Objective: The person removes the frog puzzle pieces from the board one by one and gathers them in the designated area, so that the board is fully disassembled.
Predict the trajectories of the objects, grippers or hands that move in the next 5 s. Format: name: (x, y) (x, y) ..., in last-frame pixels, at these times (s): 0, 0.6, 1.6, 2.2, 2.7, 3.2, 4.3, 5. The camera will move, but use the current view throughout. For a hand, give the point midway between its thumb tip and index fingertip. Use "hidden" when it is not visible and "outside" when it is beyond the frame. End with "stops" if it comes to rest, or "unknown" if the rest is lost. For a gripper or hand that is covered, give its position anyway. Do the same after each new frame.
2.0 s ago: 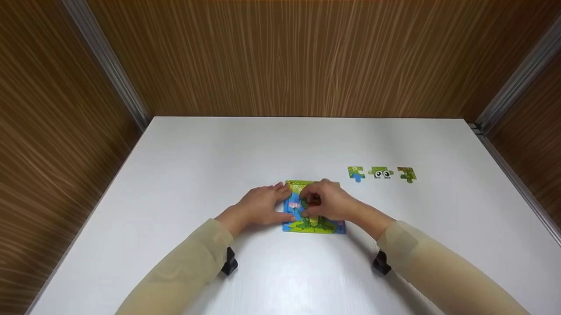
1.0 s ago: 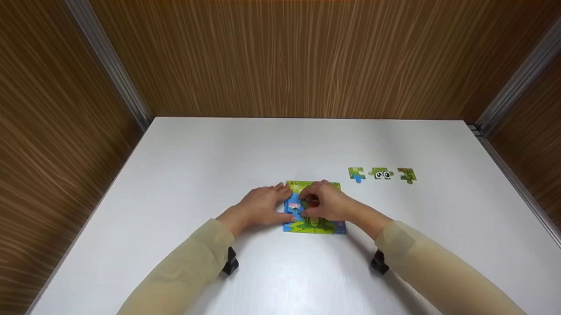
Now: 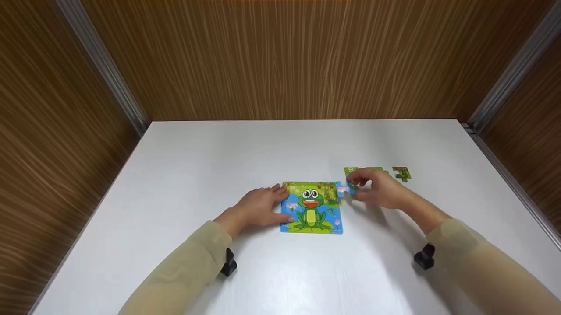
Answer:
blue puzzle piece with pink lotus: (345, 190) (358, 194) (357, 195) (357, 196) (357, 196) hidden hidden hidden
right hand: (354, 187) (367, 193) (366, 193) (366, 192) (353, 184) (322, 195) (317, 198) (317, 198)

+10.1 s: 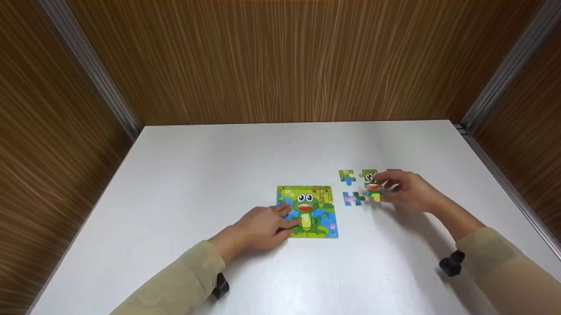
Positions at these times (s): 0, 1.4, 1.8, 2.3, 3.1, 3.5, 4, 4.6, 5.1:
left hand: (300, 223) (300, 223) (300, 223) (300, 223) (301, 223) (300, 223) (300, 224) (315, 225) (318, 229)

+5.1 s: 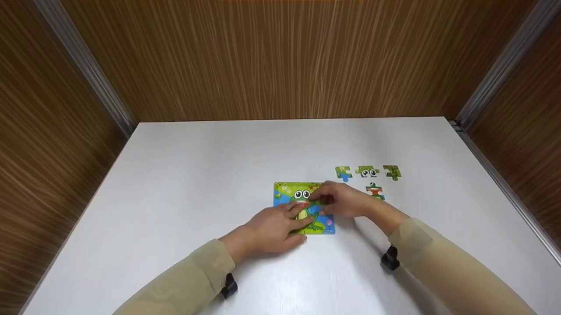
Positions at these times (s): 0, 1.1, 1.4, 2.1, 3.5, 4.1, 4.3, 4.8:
blue and green puzzle piece: (317, 208) (316, 208) (317, 208) (317, 208) (319, 208) (319, 209) (319, 209) (327, 196)
right hand: (318, 205) (319, 205) (319, 204) (320, 203) (322, 203) (326, 206) (327, 206) (337, 192)

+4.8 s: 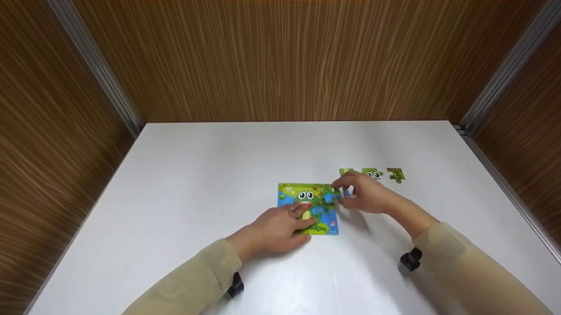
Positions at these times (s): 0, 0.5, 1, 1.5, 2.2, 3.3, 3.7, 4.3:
blue and green puzzle piece: (330, 197) (365, 186) (392, 186) (399, 193) stops
right hand: (340, 193) (373, 184) (402, 184) (409, 191) (411, 194) (387, 184) (337, 194) (302, 214)

